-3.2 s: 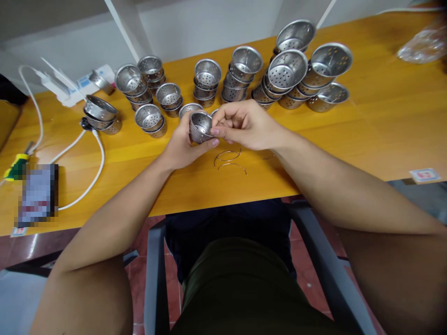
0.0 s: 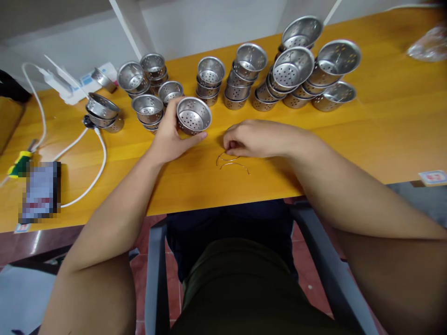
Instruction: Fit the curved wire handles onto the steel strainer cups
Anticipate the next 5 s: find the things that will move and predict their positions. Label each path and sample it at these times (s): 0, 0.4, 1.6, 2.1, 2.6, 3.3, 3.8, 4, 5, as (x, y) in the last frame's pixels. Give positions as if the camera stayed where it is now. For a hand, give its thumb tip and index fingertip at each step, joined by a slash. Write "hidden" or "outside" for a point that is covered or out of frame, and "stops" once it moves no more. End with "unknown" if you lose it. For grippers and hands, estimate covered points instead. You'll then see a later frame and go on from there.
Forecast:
small steel strainer cup: (193, 116) (196, 117) (194, 122) (203, 126) (211, 129) (211, 129) (206, 129) stops
curved wire handle: (222, 154) (222, 155) (220, 150) (237, 97) (230, 136) (222, 124) (218, 122) (214, 135) (211, 140)
left hand: (205, 138)/(191, 100) (204, 144)/(193, 100) (195, 154)/(198, 106) unknown
right hand: (231, 151)/(229, 155) (229, 155)/(226, 155) (224, 151)/(225, 151) (227, 102)/(234, 111) (216, 121)/(218, 129) (217, 120)/(216, 128) (210, 120)/(209, 122) (210, 139)/(217, 138) (212, 149)/(220, 138)

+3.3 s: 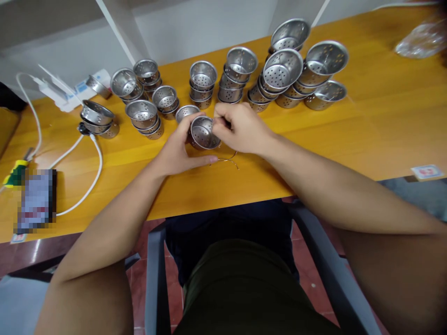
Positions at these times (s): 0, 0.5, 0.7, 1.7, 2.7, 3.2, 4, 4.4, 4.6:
small steel strainer cup: (205, 133) (199, 133) (196, 134) (198, 135) (191, 127) (188, 124) (148, 132) (137, 134) (129, 136)
curved wire handle: (214, 128) (208, 128) (203, 141) (200, 146) (195, 137) hidden hidden hidden hidden
left hand: (213, 166)/(206, 115) (210, 149)/(206, 126) (209, 158)/(209, 128) (210, 160)/(209, 123) (207, 151)/(197, 107) (202, 147)/(186, 102) unknown
right hand: (211, 123)/(211, 132) (203, 125)/(202, 126) (203, 144)/(211, 142) (205, 153)/(213, 142) (204, 144)/(199, 129) (203, 152)/(189, 126) (207, 131)/(208, 123) (208, 134)/(208, 127) (206, 134)/(207, 128)

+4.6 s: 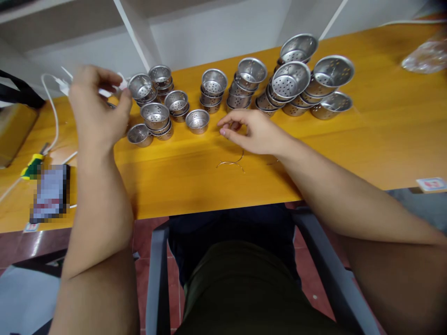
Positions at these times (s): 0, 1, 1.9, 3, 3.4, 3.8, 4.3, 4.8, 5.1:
small steel strainer cup: (160, 75) hidden (221, 117) (226, 126) (224, 125) (228, 123) (243, 130) stops
small steel strainer cup: hidden hidden (221, 128) (215, 131) (213, 130) (212, 130) (210, 134) (205, 126) (206, 126)
small steel strainer cup: hidden hidden (224, 133) (208, 134) (207, 134) (204, 135) (208, 142) (212, 149) (212, 149)
right hand: (215, 136)/(216, 131) (220, 126)/(222, 127) (215, 145)/(212, 107) (212, 155)/(210, 114) (208, 154)/(209, 114) (215, 153)/(212, 110) (235, 150)/(230, 125) (238, 160)/(237, 161) (235, 159)/(235, 164)

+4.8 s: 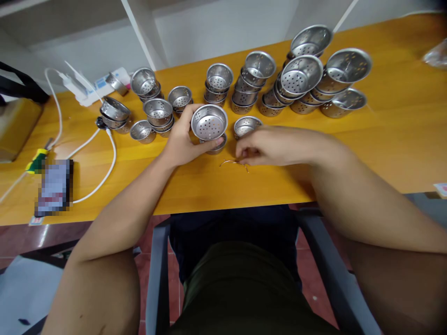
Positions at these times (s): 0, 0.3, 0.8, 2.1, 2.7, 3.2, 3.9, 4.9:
small steel strainer cup: (209, 124) (210, 123) (208, 123) (217, 127) (219, 130) (210, 127) stops
curved wire handle: (233, 161) (232, 158) (232, 156) (228, 118) (219, 138) (215, 135) (214, 134) hidden
left hand: (220, 151)/(208, 111) (220, 151)/(209, 111) (219, 151)/(207, 109) (225, 155)/(217, 114) (232, 158)/(221, 111) (224, 156)/(216, 114) (224, 148)/(215, 113) (221, 146)/(210, 106)
right hand: (242, 158)/(241, 160) (239, 158)/(238, 163) (239, 158)/(240, 161) (219, 116)/(216, 120) (216, 117)/(214, 115) (213, 133)/(226, 131) (213, 138)/(224, 132) (226, 139)/(205, 132)

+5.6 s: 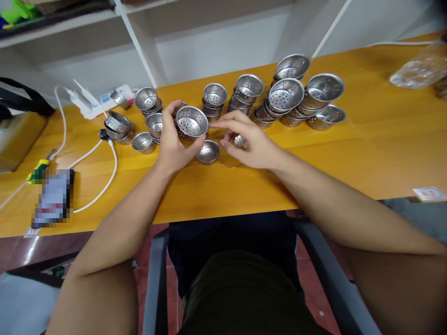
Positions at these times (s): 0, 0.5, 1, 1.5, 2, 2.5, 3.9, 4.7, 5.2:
small steel strainer cup: (207, 153) (207, 153) (207, 153) (207, 153) (210, 149) (202, 132) (219, 145) (207, 143) (209, 140)
curved wire handle: (236, 166) (236, 166) (236, 166) (236, 166) (230, 167) hidden (222, 149) (214, 150) (214, 148)
left hand: (206, 141)/(181, 103) (208, 135)/(188, 106) (206, 133)/(194, 113) (209, 130)/(199, 127) (207, 163)/(208, 141) (204, 154)/(197, 116) (236, 166)/(223, 132) (224, 160)/(215, 131) (223, 159)/(212, 126)
right hand: (221, 142)/(206, 130) (219, 143)/(211, 141) (221, 142)/(214, 141) (234, 170)/(235, 171) (239, 169)/(239, 173) (236, 158)/(240, 153) (217, 140)/(214, 137) (211, 156)/(221, 147) (213, 149)/(216, 134)

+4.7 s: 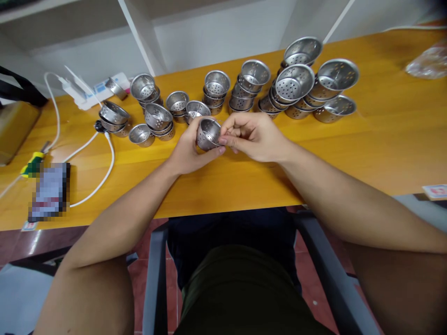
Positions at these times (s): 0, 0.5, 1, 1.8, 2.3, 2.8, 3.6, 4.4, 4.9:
small steel strainer cup: (243, 128) (243, 128) (243, 128) (243, 128) (248, 127) (252, 126) (214, 132) (211, 136) (220, 154)
small steel strainer cup: (208, 134) (210, 131) (209, 130) (222, 113) (223, 121) stops
curved wire handle: hidden hidden hidden hidden hidden (279, 162) hidden (275, 148) (268, 153)
left hand: (225, 154)/(216, 123) (224, 153)/(213, 117) (224, 153)/(214, 116) (215, 144)/(215, 138) (216, 146)/(217, 140) (177, 111)/(170, 99) (227, 158)/(217, 117) (223, 156)/(213, 125) (231, 176)/(228, 145)
right hand: (212, 150)/(222, 140) (213, 142)/(217, 126) (224, 146)/(202, 142) (224, 124)/(223, 118) (228, 130)/(225, 128) (251, 138)/(245, 131) (229, 151)/(219, 156) (285, 152)/(285, 157) (275, 157)/(277, 156)

